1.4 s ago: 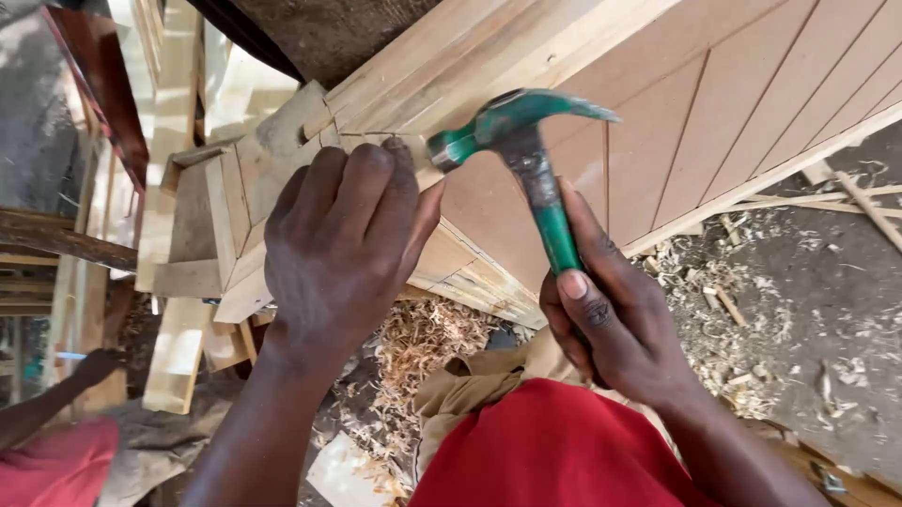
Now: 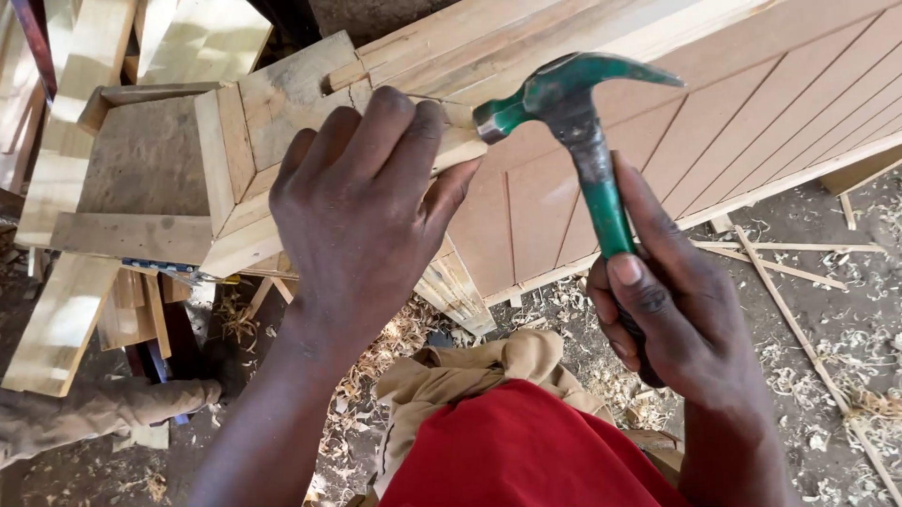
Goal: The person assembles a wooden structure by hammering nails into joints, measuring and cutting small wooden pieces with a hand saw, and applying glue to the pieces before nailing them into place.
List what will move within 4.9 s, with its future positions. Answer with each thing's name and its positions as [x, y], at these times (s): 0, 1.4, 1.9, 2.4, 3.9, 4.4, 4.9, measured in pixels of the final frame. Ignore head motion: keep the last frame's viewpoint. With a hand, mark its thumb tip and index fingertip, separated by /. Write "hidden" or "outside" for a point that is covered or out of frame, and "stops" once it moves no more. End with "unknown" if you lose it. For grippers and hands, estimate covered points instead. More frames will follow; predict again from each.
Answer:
green claw hammer: [598, 190] [553, 210] [610, 220] [577, 230] outside outside outside
left hand: [484, 146]/[430, 115] [506, 138]/[473, 99] [536, 135]/[475, 124] [515, 148]/[490, 107] unknown
right hand: [622, 267]/[621, 163] [614, 274]/[608, 187] [675, 278]/[670, 201] [647, 289]/[636, 212] outside outside outside

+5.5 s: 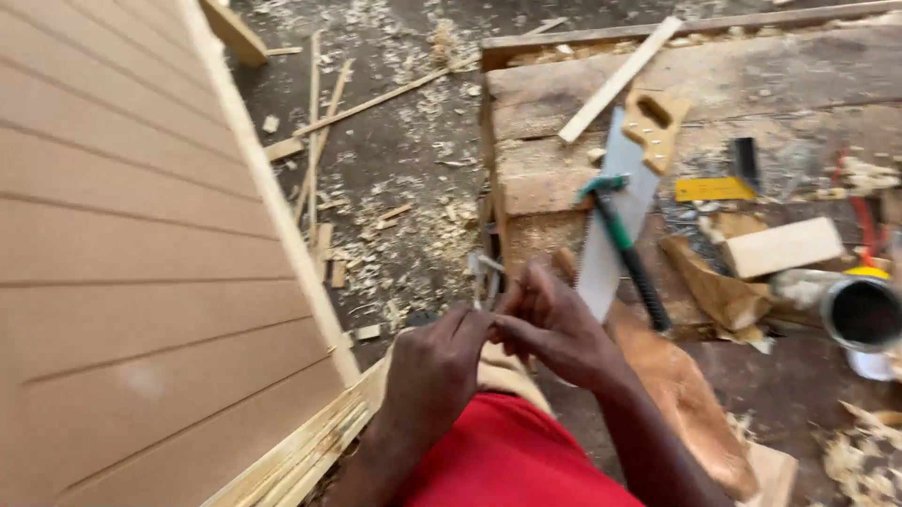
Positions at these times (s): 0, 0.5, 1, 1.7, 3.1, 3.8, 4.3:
green claw hammer: [623, 246] hidden hidden outside outside outside outside
left hand: [481, 333]/[496, 327] [328, 383]/[342, 370] outside outside outside outside outside

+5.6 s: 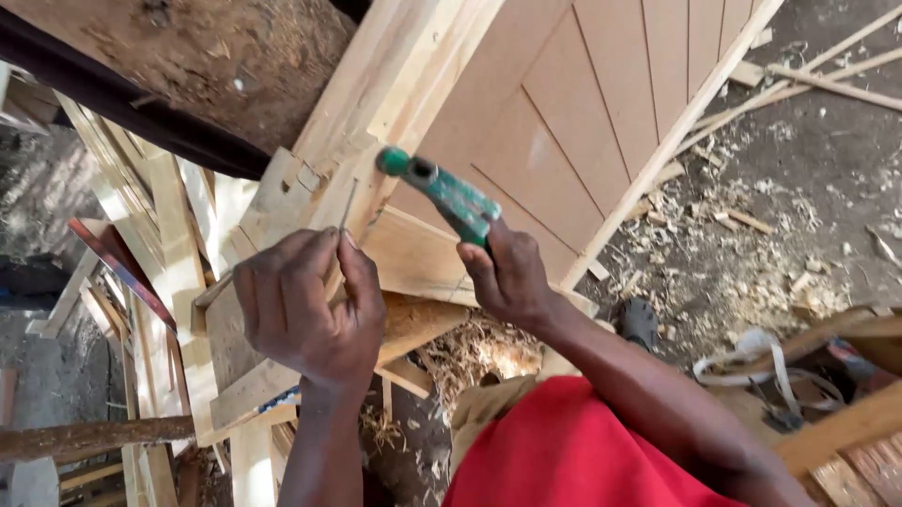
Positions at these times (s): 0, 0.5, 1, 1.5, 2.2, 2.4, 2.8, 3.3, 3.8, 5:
green claw hammer: [475, 228] [477, 232] [488, 244] [473, 223] [509, 224] [548, 216] [521, 155] [323, 134] [286, 162] [308, 131]
steel nail: [348, 206] [374, 190] [366, 184] [364, 184] hidden hidden hidden [177, 318] hidden [174, 337]
left hand: [332, 230]/[328, 237] [348, 203]/[362, 215] [351, 204]/[353, 212] [351, 202]/[356, 210] [409, 182]/[417, 193] [493, 224]/[495, 216] [397, 332]/[403, 312] [194, 396]/[223, 315] [186, 433]/[216, 324] [167, 418]/[200, 328]
right hand: [471, 251]/[471, 258] [477, 258]/[471, 270] [475, 269]/[472, 275] [475, 250]/[484, 263] [486, 249]/[500, 266] [525, 240]/[532, 258] [491, 201]/[527, 200] [354, 117]/[288, 111] [307, 127]/[229, 136] [350, 114]/[266, 107]

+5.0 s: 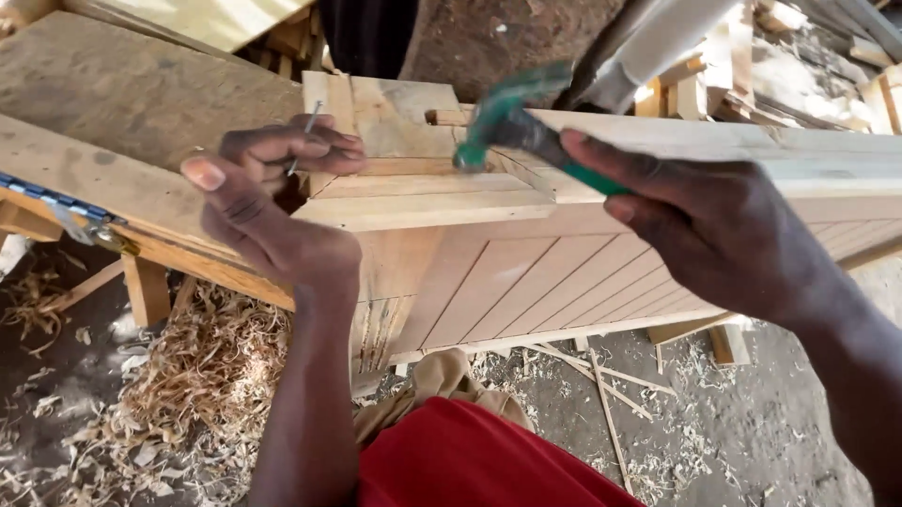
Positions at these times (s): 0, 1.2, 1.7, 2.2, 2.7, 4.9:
green claw hammer: [585, 172] [748, 74] [599, 208] [583, 236] [444, 293] [450, 300]
steel nail: [306, 134] hidden [305, 161] hidden hidden hidden
left hand: [211, 192]/[311, 146] [197, 213]/[302, 164] [205, 211]/[315, 161] [221, 199]/[308, 166] [187, 197]/[306, 184] [231, 191]/[319, 196]
right hand: [624, 206]/[592, 130] [703, 216]/[688, 106] [641, 262]/[600, 167] [597, 295]/[606, 214] [464, 302]/[474, 266] [469, 294]/[477, 270]

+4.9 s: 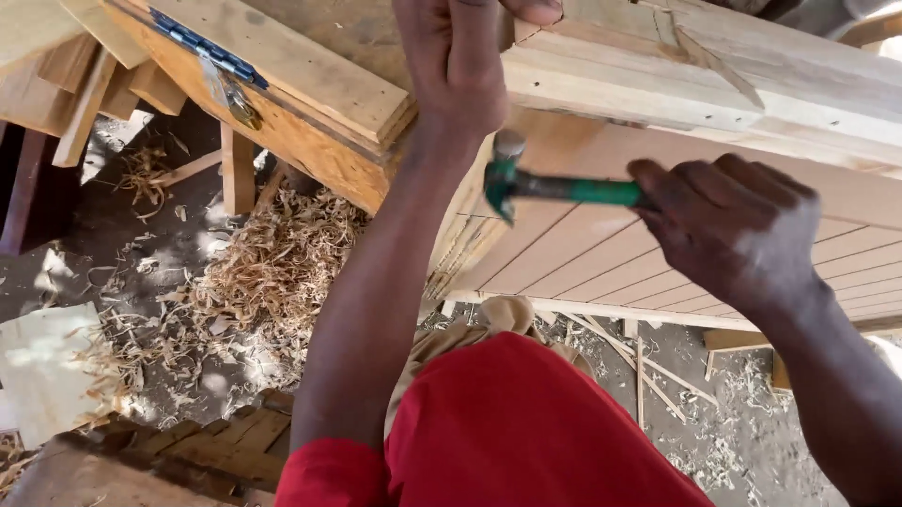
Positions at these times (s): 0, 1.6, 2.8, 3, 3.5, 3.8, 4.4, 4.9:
green claw hammer: [592, 192] [606, 213] [650, 434] [666, 505] outside outside outside outside
right hand: [619, 187]/[633, 164] [627, 239]/[641, 217] [633, 414]/[634, 401] [646, 459]/[641, 446] outside outside outside outside

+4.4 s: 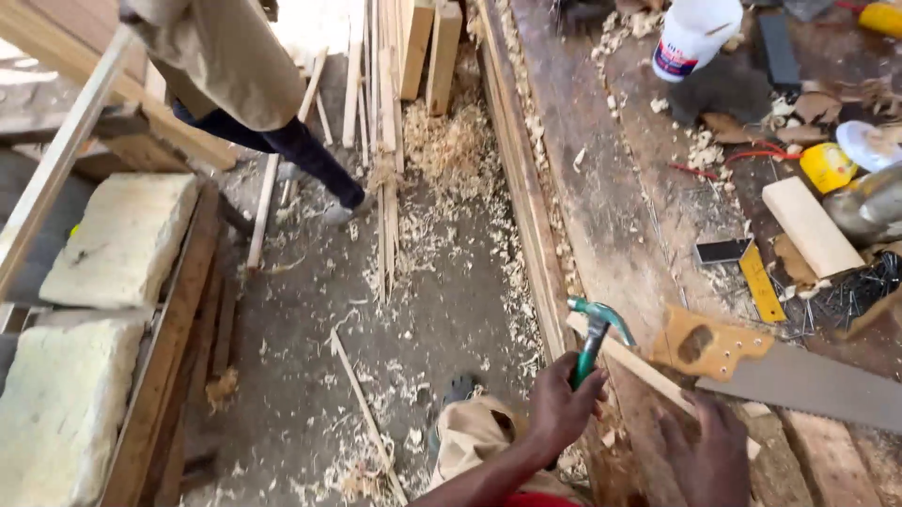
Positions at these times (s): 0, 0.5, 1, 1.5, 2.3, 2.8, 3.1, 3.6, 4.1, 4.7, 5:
green claw hammer: [584, 366] [566, 291] [601, 259] [738, 208] [753, 177] stops
thin pale wooden strip: [660, 383] [633, 380] [631, 331] [620, 300] [626, 181] [611, 187] [610, 147] [595, 140] [583, 183] stops
yellow and black try square: [754, 275] [754, 275] [754, 275] [754, 275] [754, 275] [754, 275] [745, 284] [727, 304] [633, 316] [600, 254] [603, 257]
short red pencil: hidden hidden hidden hidden [650, 227] hidden hidden hidden hidden hidden [599, 268]
left hand: [601, 373]/[597, 371] [575, 319]/[571, 322] [583, 276]/[588, 263] [728, 248]/[746, 246] [636, 210]/[639, 209] [628, 177]/[632, 163] [630, 131]/[636, 122] [623, 164]/[643, 156] [607, 212]/[613, 213] [584, 231]/[615, 219] [585, 233]/[606, 227]
right hand: [661, 413]/[686, 393] [571, 429]/[587, 418] [638, 393]/[661, 373] [607, 340]/[628, 337] [644, 214]/[641, 213] [701, 210]/[723, 233] [725, 198]/[744, 219] [735, 237]/[725, 254] [629, 280]/[635, 290] [602, 245]/[582, 250] [649, 267]/[611, 260]

